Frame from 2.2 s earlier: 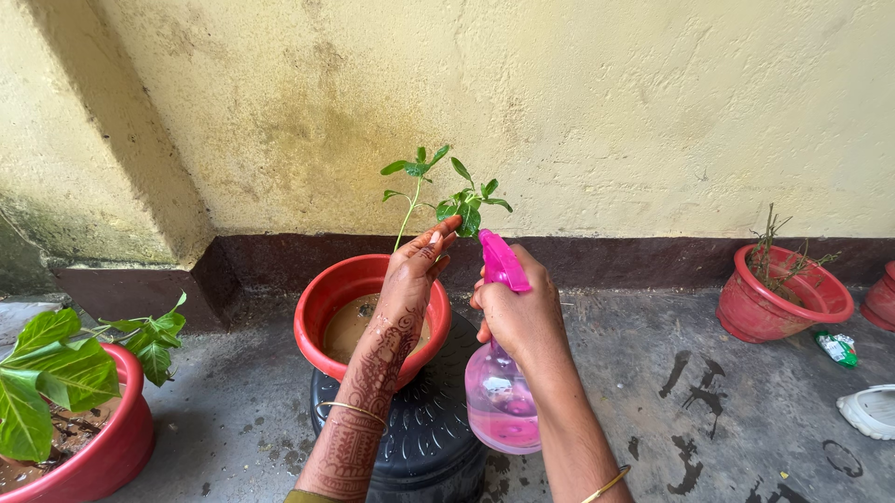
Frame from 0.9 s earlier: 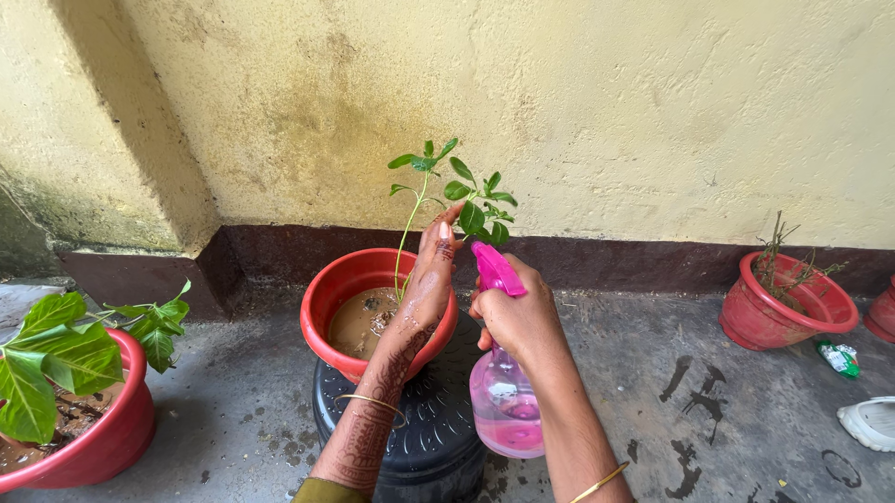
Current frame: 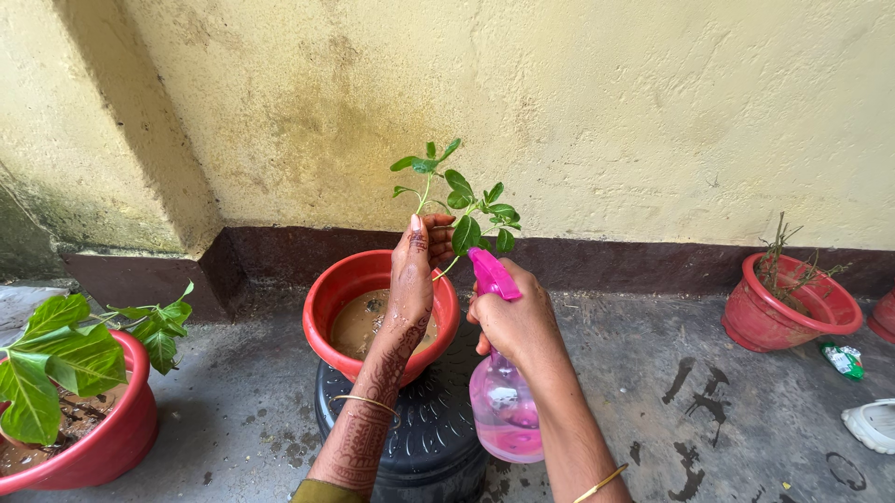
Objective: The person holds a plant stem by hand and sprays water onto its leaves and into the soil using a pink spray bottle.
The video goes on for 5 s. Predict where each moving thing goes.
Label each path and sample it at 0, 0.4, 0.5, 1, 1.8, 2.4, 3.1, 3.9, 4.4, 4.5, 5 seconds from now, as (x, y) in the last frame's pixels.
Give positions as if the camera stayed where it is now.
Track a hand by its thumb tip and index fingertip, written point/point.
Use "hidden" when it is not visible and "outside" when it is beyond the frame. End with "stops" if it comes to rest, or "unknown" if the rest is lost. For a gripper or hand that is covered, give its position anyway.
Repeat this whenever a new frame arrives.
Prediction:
pink spray bottle: (505, 377) (504, 377) (503, 379) (502, 375) (496, 373) (482, 375) (475, 372) (472, 364) stops
small leafy green plant: (447, 203) (447, 201) (447, 200) (447, 201) (433, 204) (436, 207) (435, 206) (444, 205) (444, 207) (438, 205) (428, 210)
left hand: (415, 218)/(453, 222) (416, 219)/(451, 225) (417, 220)/(452, 227) (413, 220)/(448, 228) (377, 211)/(413, 214) (382, 209)/(419, 215) (375, 209)/(416, 216) (357, 221)/(388, 200) (385, 222)/(429, 227) (383, 217)/(429, 221) (383, 200)/(435, 210)
right hand: (479, 306)/(476, 296) (478, 308)/(477, 301) (474, 310)/(474, 300) (477, 305)/(478, 299) (471, 303)/(470, 296) (455, 303)/(455, 297) (448, 303)/(442, 281) (442, 301)/(439, 278) stops

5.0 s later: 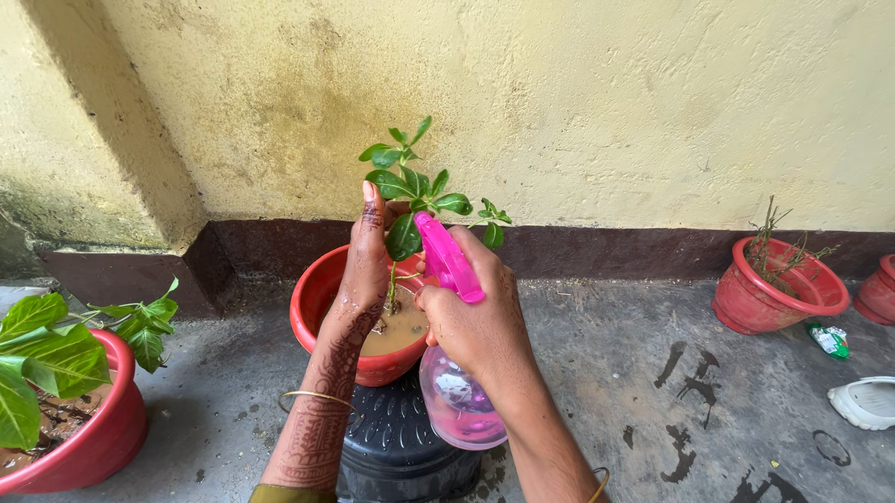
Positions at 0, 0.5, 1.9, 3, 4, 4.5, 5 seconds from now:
pink spray bottle: (459, 355) (451, 375) (457, 359) (442, 372) (447, 357) (457, 355) (436, 371)
small leafy green plant: (408, 196) (392, 191) (381, 193) (356, 185) (365, 186) (362, 187) (370, 188)
left hand: (366, 187)/(420, 197) (378, 188)/(388, 175) (318, 177)/(367, 161) (264, 188)/(331, 154) (266, 182)/(337, 152) (260, 183)/(330, 151) (269, 180)/(342, 148)
right hand: (427, 291)/(423, 262) (417, 301)/(408, 269) (429, 288)/(424, 256) (403, 306)/(406, 286) (415, 289)/(412, 254) (427, 281)/(422, 251) (399, 304)/(398, 273)

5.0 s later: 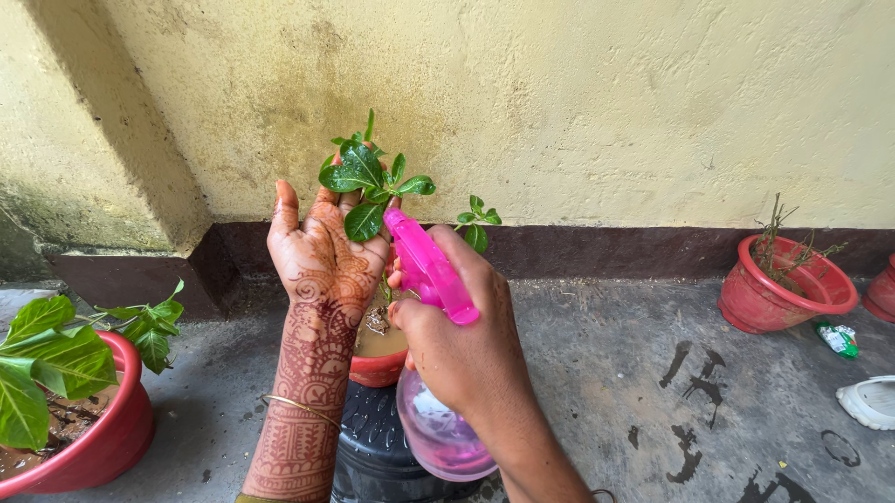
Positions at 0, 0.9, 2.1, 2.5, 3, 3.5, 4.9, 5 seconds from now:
pink spray bottle: (439, 370) (488, 335) (474, 342) stops
red plastic pot with muddy soil: (371, 316) (371, 316) (375, 312) (378, 310) (383, 302) (386, 302) (377, 310) (377, 310)
small leafy green plant: (372, 187) (352, 211) (292, 220) (265, 241) (255, 274) (269, 303) (382, 200) (368, 192)
left hand: (272, 180)/(345, 147) (116, 181)/(201, 104) (322, 272)/(304, 285) (314, 274)/(305, 284) (320, 282)/(300, 298) (330, 290)/(320, 300) (380, 280)/(373, 267) (383, 280)/(374, 264)
right hand: (402, 303)/(401, 272) (468, 265)/(461, 230) (445, 276)/(440, 239) (443, 277)/(438, 245) (444, 282)/(439, 249) (449, 276)/(445, 242) stops

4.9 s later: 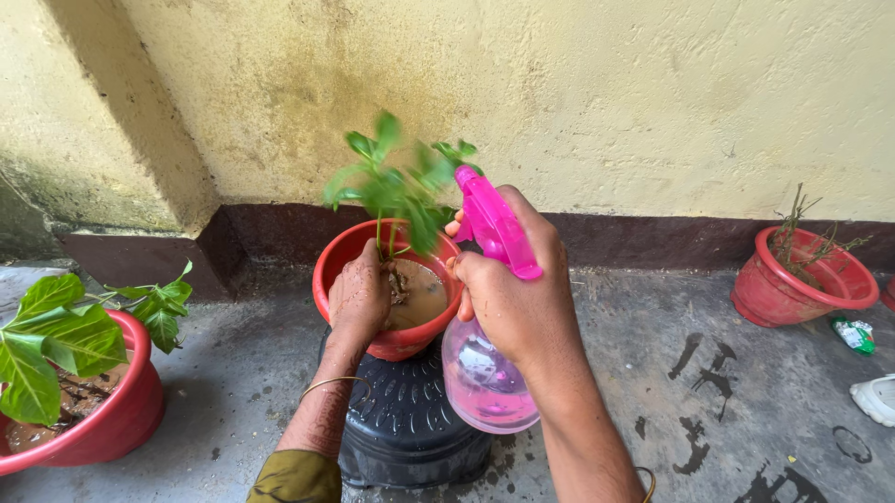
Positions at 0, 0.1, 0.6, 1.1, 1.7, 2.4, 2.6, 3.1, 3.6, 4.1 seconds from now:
pink spray bottle: (489, 324) (488, 325) (487, 325) (484, 327) (494, 328) (476, 350) (473, 351) (464, 355) (444, 368) (434, 373)
small leafy green plant: (390, 186) (376, 178) (400, 177) (404, 216) (343, 207) (350, 168) (365, 167) (381, 167) (362, 167) (352, 166)
left hand: (387, 267)/(380, 254) (390, 267)/(381, 252) (383, 269)/(387, 262) (369, 277)/(368, 271) (383, 249)/(363, 234) (318, 169)/(337, 161) (304, 169)/(350, 156) (310, 168)/(364, 159) (276, 168)/(348, 150) (256, 164)/(312, 129)
right hand: (460, 261)/(454, 225) (462, 261)/(455, 221) (460, 263)/(453, 227) (460, 262)/(452, 230) (465, 262)/(459, 231) (440, 282)/(433, 255) (438, 283)/(431, 255) (425, 289)/(417, 258) (401, 299)/(403, 279) (392, 306)/(378, 256)

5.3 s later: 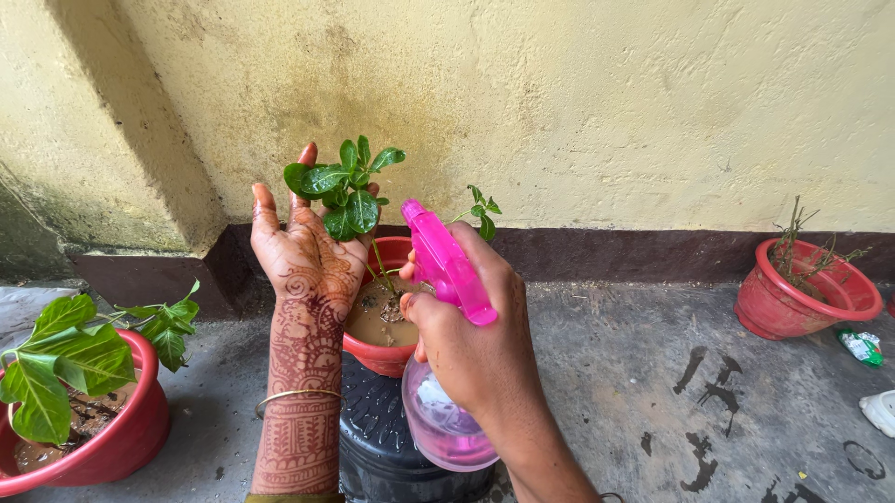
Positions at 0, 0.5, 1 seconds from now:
right hand: (413, 300)/(409, 265) (432, 290)/(427, 265) (423, 307)/(423, 295)

